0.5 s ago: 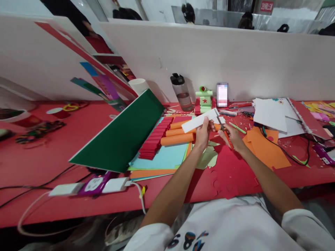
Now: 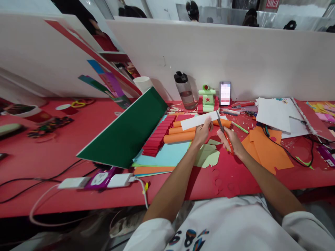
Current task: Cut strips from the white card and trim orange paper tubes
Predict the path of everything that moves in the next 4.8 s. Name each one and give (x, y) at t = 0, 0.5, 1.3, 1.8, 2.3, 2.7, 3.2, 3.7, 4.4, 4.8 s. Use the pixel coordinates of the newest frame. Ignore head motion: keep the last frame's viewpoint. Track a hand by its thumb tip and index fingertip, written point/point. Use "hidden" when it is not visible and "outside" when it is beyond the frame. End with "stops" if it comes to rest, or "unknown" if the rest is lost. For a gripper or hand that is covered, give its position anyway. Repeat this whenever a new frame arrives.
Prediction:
scissors with yellow and red handles: (224, 132) (224, 132) (228, 129) (231, 127) (232, 143) stops
orange paper tube: (179, 137) (179, 137) (179, 137) (179, 137) (179, 137) (179, 137) (187, 131) (195, 134) (206, 133) (212, 137)
white card strip: (199, 121) (200, 120) (204, 122) (203, 121) (212, 123) (222, 118) (222, 124) (220, 130) (222, 131) (224, 134)
left hand: (212, 116)/(209, 128) (212, 116)/(210, 129) (217, 118)/(213, 132) (213, 116)/(211, 128) (223, 124)/(214, 134) (221, 127)/(217, 130) (191, 141)/(190, 135) (203, 137)/(202, 133) (215, 137)/(215, 130) (219, 144)/(220, 127)

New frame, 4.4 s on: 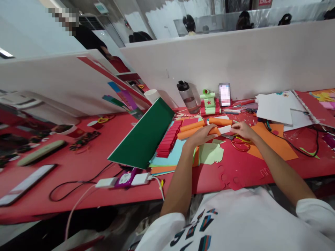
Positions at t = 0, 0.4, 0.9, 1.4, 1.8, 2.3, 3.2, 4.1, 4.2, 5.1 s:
orange paper tube: (208, 132) (214, 135) (215, 134) (214, 132) (218, 128) (221, 124) (223, 127) (220, 128) (220, 128) (207, 136)
white card strip: (224, 130) (226, 132) (228, 129) (230, 127) (231, 125) (235, 122) hidden hidden hidden (246, 110)
left hand: (218, 135)/(217, 129) (223, 142)/(222, 126) (219, 137)/(223, 128) (220, 135)/(225, 126) (220, 133)/(222, 121) (213, 130)/(214, 121) (213, 133)/(216, 126) (214, 135)/(216, 129) (214, 135)/(216, 129) (206, 143)/(208, 135)
right hand: (229, 130)/(230, 133) (226, 133)/(227, 133) (226, 133)/(226, 134) (227, 131)/(226, 132) (229, 126)/(229, 129) (233, 122)/(234, 126) (231, 132)/(228, 120) (233, 127)/(231, 123) (234, 127)/(231, 124) (256, 113)/(254, 109)

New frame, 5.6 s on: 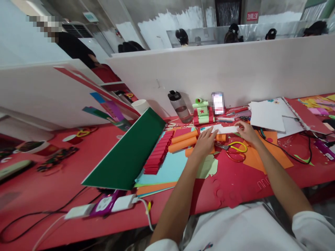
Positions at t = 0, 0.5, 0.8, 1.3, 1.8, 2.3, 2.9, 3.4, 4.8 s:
orange paper tube: (216, 137) (214, 134) (194, 143) (192, 146) (191, 147) (187, 146) (190, 147) (201, 144) (211, 137)
white card strip: (226, 130) (234, 126) (233, 125) (227, 130) (217, 139) (209, 139) (209, 141) (216, 139) (224, 133)
left hand: (213, 139)/(217, 131) (213, 138)/(215, 129) (192, 145)/(194, 136) (189, 140)/(190, 140) (195, 148)/(197, 143) (198, 146)/(199, 139) (196, 146)/(198, 141) (211, 142)/(213, 137) (205, 142)/(209, 135)
right hand: (237, 129)/(234, 127) (245, 125)/(242, 122) (244, 125)/(241, 122) (237, 129)/(235, 127) (228, 135)/(227, 133) (222, 136)/(220, 134) (221, 137)/(220, 135) (219, 138)/(220, 135) (223, 136)/(222, 130)

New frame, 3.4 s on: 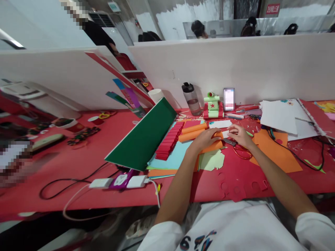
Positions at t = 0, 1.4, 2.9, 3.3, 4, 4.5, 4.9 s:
orange paper tube: (209, 137) (220, 132) (204, 126) (209, 128) (220, 132) (221, 131) (224, 128)
white card strip: (225, 135) (234, 130) (233, 136) stops
white card strip: (220, 124) (220, 124) (220, 124) (233, 123) (237, 130) (236, 129) hidden
left hand: (219, 137)/(221, 132) (213, 136)/(217, 130) (200, 131)/(200, 127) (203, 134)/(204, 127) (208, 136)/(214, 130) (210, 136)/(215, 130) (214, 133)/(217, 121)
right hand: (227, 134)/(228, 131) (232, 132)/(231, 126) (228, 127)/(228, 122) (241, 122)/(239, 121) (237, 129)/(238, 127) (234, 131)/(236, 128) (236, 131)/(237, 126)

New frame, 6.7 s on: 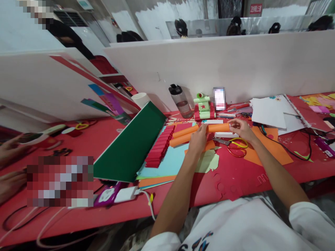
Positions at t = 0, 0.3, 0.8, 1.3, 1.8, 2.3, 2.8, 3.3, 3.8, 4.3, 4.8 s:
scissors with yellow and red handles: (231, 144) (231, 144) (231, 144) (231, 144) (231, 144) (231, 144) (231, 144) (231, 144) (230, 143) (223, 131) (220, 132)
orange paper tube: (217, 128) (217, 127) (219, 126) (221, 126) (221, 128) (224, 123) (210, 126) (203, 124) (198, 122) (193, 123) (195, 122)
white card strip: hidden hidden hidden hidden hidden hidden (226, 124) (221, 122) (214, 117) (209, 116) (211, 116)
left hand: (205, 133)/(208, 126) (206, 133)/(209, 125) (209, 133)/(210, 125) (207, 133)/(211, 125) (208, 134)/(214, 126) (220, 129)/(214, 120) (215, 125)/(212, 126) (210, 123)/(207, 124) (204, 121)/(200, 121) (196, 119)/(197, 123) (198, 120)/(199, 122)
right hand: (229, 129)/(228, 124) (229, 128)/(228, 123) (225, 127)/(226, 122) (227, 123)/(229, 122) (225, 126)/(230, 125) (228, 122)/(233, 122) (222, 126)/(226, 125) (229, 134)/(230, 131) (235, 147)/(230, 143) (218, 136)/(219, 129) (216, 134)/(215, 133)

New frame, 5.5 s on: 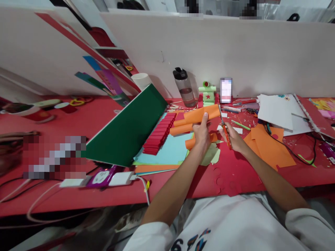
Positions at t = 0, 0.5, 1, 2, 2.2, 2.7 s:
scissors with yellow and red handles: (225, 128) (226, 126) (231, 124) stops
orange paper tube: (202, 114) (204, 113) (210, 108) (212, 108) stops
left hand: (207, 112)/(205, 114) (205, 111)/(205, 113) (196, 110)/(195, 115) (198, 109)/(198, 114) stops
right hand: (218, 130)/(217, 127) (220, 127)/(219, 126) (225, 124)/(224, 122) (226, 125)/(226, 121) (227, 124)/(227, 121) (228, 123)/(228, 122)

